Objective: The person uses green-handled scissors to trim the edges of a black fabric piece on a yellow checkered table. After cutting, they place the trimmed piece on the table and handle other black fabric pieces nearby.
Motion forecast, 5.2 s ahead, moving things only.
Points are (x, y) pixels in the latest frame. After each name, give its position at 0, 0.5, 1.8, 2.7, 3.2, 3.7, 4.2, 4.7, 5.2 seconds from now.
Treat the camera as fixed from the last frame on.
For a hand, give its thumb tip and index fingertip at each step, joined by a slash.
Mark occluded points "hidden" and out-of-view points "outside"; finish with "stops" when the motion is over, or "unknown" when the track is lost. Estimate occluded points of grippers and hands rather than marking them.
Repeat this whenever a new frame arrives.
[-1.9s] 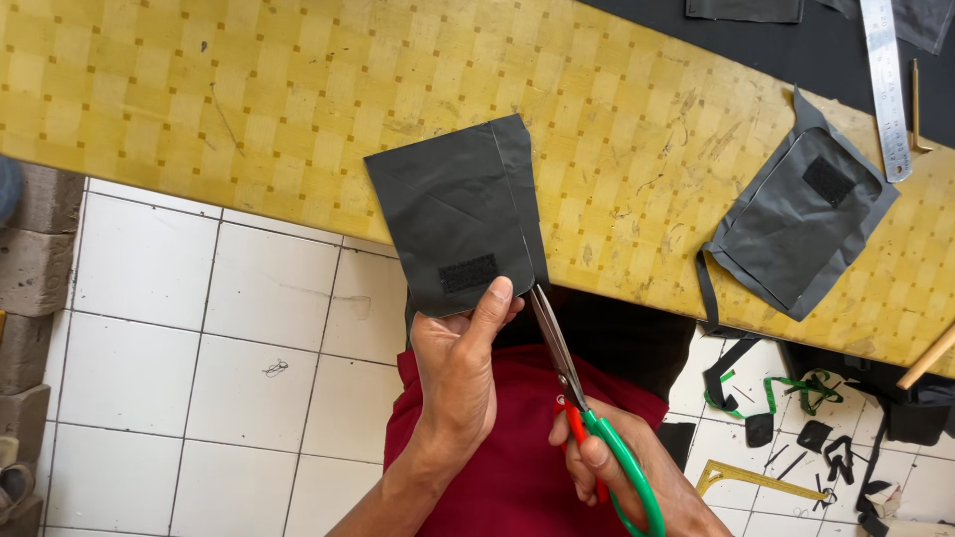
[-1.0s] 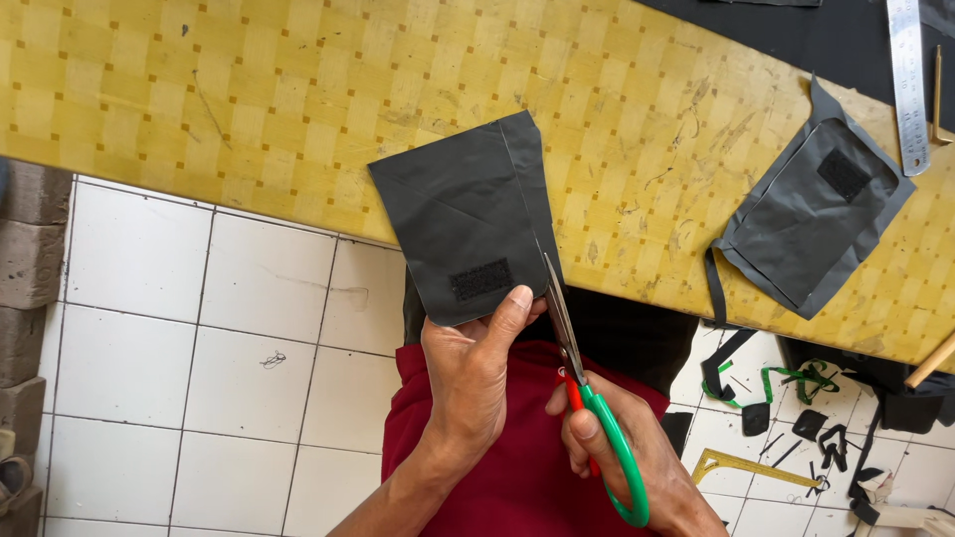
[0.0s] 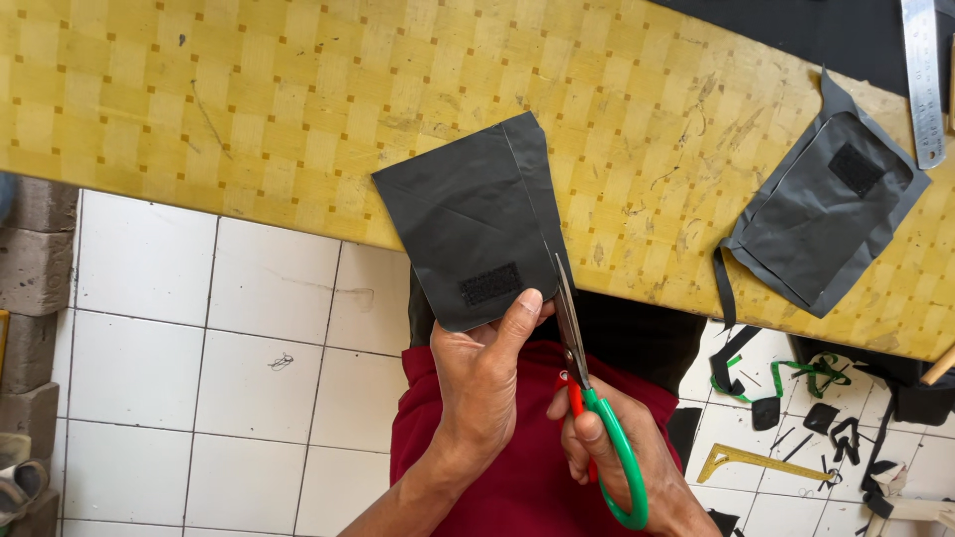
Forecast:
green and red handled scissors: (586, 391) (591, 387) (585, 372) (581, 362) (577, 355) (576, 349) (576, 343) (580, 332) (579, 333)
black fabric piece with velcro patch: (472, 221) (474, 220) (479, 231) (484, 247) (484, 254) (489, 260) (494, 267) stops
left hand: (534, 296)/(528, 271) (532, 296)/(521, 265) (539, 306)/(532, 284) (545, 322)/(536, 321) (544, 332)/(534, 330) (546, 336)/(534, 341) (552, 342)/(545, 339) (554, 346)/(550, 341) (553, 348)/(552, 334)
right hand: (582, 413)/(552, 420) (586, 411)/(560, 420) (572, 393)/(560, 408) (564, 383)/(560, 405) (560, 375)/(564, 408) (559, 367)/(563, 401) (560, 360)/(567, 398) (562, 352)/(570, 393) (560, 352)/(572, 395)

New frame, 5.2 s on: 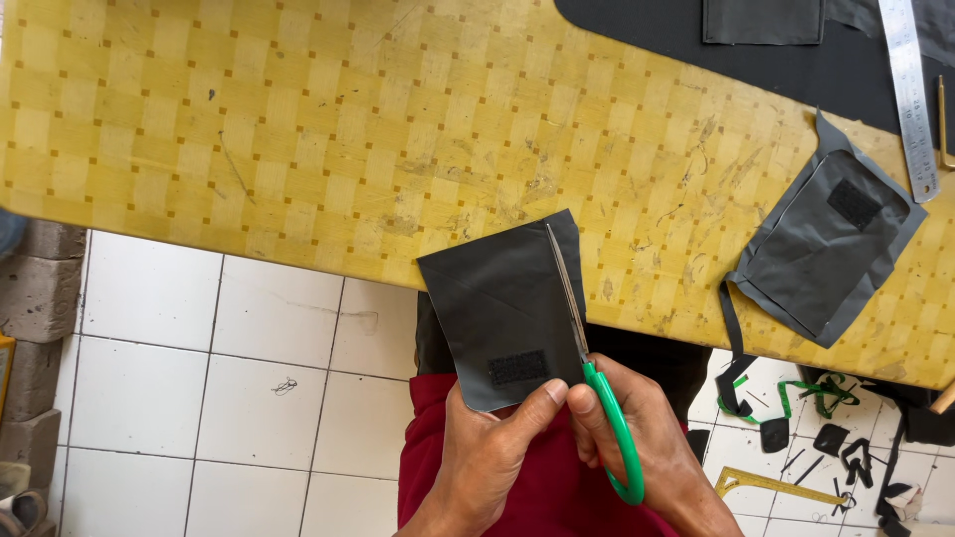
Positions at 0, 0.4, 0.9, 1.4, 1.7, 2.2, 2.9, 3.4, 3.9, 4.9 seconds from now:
green and red handled scissors: (586, 365) (586, 362) (586, 359) (588, 364) (585, 453) (739, 484) (821, 445) (795, 442) (765, 475) (753, 423)
black fabric piece with velcro patch: (503, 309) (501, 314) (499, 315) (482, 313) (428, 254) (365, 83) stops
black velcro fabric piece with pointed corner: (828, 234) (828, 234) (828, 234) (828, 234) (828, 234) (828, 234) (804, 249) (715, 229) (662, 252) (656, 252)
left hand: (562, 382)/(560, 368) (562, 386)/(560, 382) (562, 386)/(563, 377) (543, 380)/(538, 359) (451, 327)/(461, 371) (547, 270)/(531, 244) (826, 275)/(865, 164) (741, 270)/(773, 233) (738, 315)/(765, 284) (737, 333)/(738, 301)
right hand: (569, 386)/(581, 428) (571, 381)/(585, 421) (569, 380)/(583, 417) (574, 382)/(562, 404) (572, 490)/(603, 488) (702, 511)/(699, 485) (783, 443)/(769, 437) (760, 446)/(743, 437) (789, 514)/(712, 498) (760, 443)/(717, 456)

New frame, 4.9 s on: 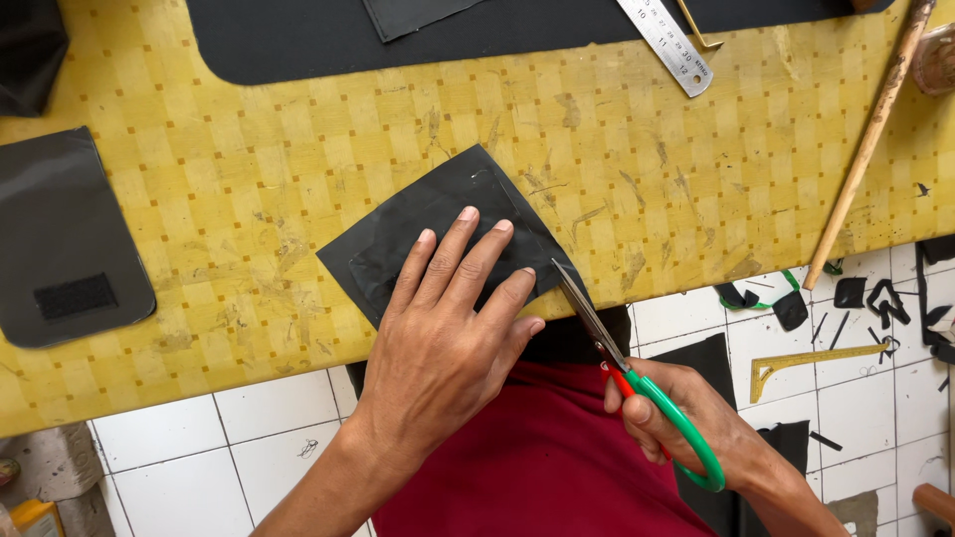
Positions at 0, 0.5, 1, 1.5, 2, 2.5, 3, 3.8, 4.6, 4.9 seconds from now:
green and red handled scissors: (628, 374) (628, 395) (627, 397) (621, 389) (620, 388) (617, 387) (610, 381) (608, 375) (601, 370) (601, 372)
black velcro fabric piece with pointed corner: (451, 257) (458, 267) (456, 265) (456, 265) (455, 264) (456, 265) (458, 268) (463, 270) (469, 282) (470, 285)
left hand: (537, 313)/(523, 284) (553, 304)/(548, 308) (548, 298)/(550, 304) (554, 302)/(553, 301) (555, 299)/(552, 300) (554, 302)/(555, 301) (555, 303)/(556, 302) (559, 308)/(560, 311) (565, 325)/(567, 324) (567, 329)/(569, 332)
right hand: (627, 398)/(612, 415) (634, 425)/(610, 438) (636, 425)/(608, 440) (619, 415)/(598, 427) (613, 415)/(602, 430) (606, 415)/(599, 426) (595, 403)/(605, 434) (591, 398)/(600, 423) (586, 391)/(597, 422) (585, 395)/(592, 425)

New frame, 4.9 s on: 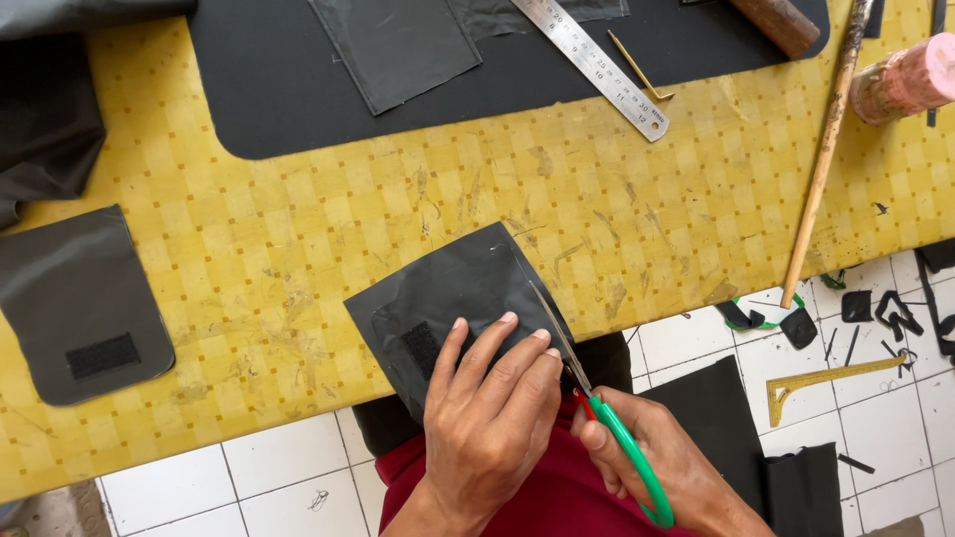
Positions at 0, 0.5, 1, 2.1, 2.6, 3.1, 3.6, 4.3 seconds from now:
black velcro fabric piece with pointed corner: (461, 324) (462, 329) (462, 333) (468, 343) (467, 346) (466, 347) stops
left hand: (551, 360)/(552, 362) (551, 366)/(554, 366) (554, 372)/(557, 370) (566, 390)/(563, 384) (560, 393)/(559, 389) (557, 398)/(562, 392) (555, 403)/(559, 399) (551, 411)/(550, 410)
right hand: (578, 423)/(589, 453) (575, 420)/(591, 453) (571, 416)/(591, 452) (568, 411)/(591, 446) (566, 413)/(592, 446) (567, 412)/(586, 440) (565, 408)/(579, 438) (570, 403)/(587, 433)

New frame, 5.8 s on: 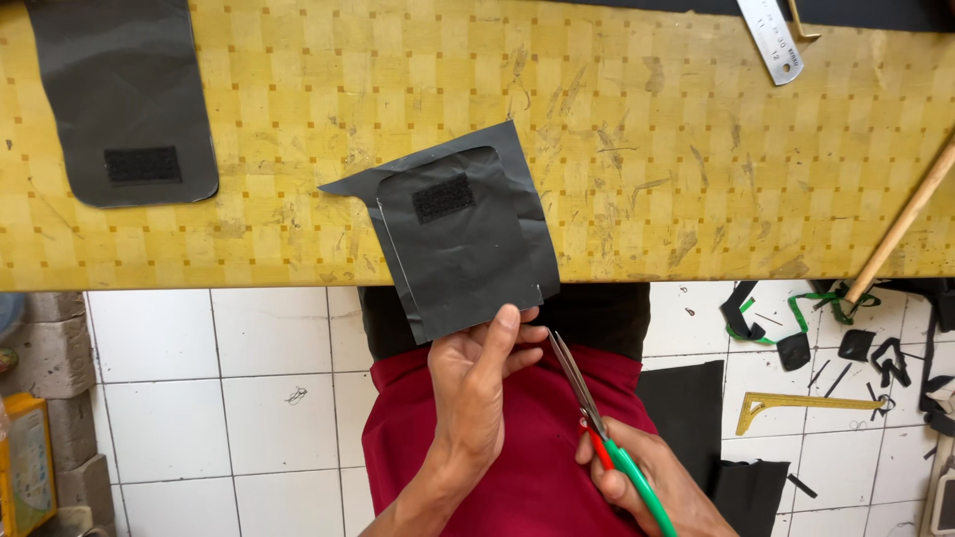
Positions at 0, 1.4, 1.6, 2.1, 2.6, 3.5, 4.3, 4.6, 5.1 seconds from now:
green and red handled scissors: (604, 440) (582, 408) (583, 407) (583, 406) (584, 407) (584, 406) (580, 399) stops
left hand: (511, 311)/(526, 303) (533, 304)/(525, 288) (530, 301)/(525, 285) (532, 300)/(524, 284) (533, 301)/(525, 288) (531, 302)/(525, 292) (534, 306)/(521, 282) (538, 306)/(526, 288) (539, 308)/(525, 295)
right hand: (597, 469)/(584, 467) (573, 433)/(554, 436) (586, 432)/(551, 438) (582, 435)/(554, 437) (579, 436)/(554, 436) (579, 432)/(553, 435) (566, 425)/(553, 428) (565, 426)/(557, 431) (562, 418)/(556, 421)

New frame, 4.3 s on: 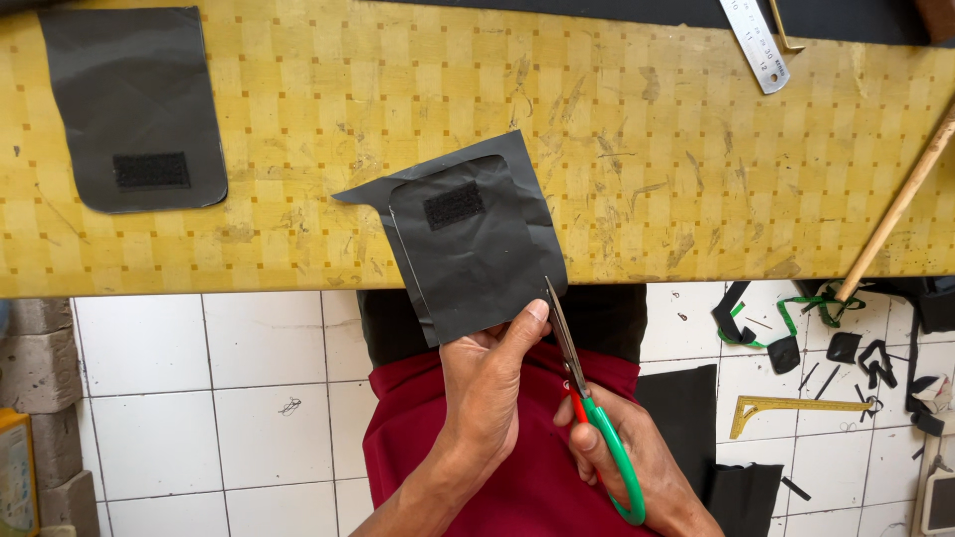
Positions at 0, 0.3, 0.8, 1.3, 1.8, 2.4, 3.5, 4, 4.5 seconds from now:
green and red handled scissors: (585, 400) (586, 401) (585, 394) (584, 383) (582, 373) (578, 366) (573, 370) (570, 371) (567, 361)
black velcro fabric piece with pointed corner: (470, 240) (472, 242) (473, 244) (476, 250) (475, 258) (477, 263) (464, 235) stops
left hand: (540, 308)/(527, 285) (544, 308)/(531, 291) (545, 310)/(531, 298) (550, 316)/(537, 312) (551, 322)/(542, 328) (555, 330)/(543, 349) (485, 218)/(503, 209) (493, 212)/(499, 209) (493, 214)/(501, 208)
right hand: (573, 425)/(558, 430) (572, 427)/(562, 432) (569, 418)/(561, 422) (568, 405)/(559, 415) (566, 400)/(562, 406) (564, 393)/(559, 402) (554, 387)/(549, 400) (554, 389)/(550, 403) (547, 383)/(547, 400)

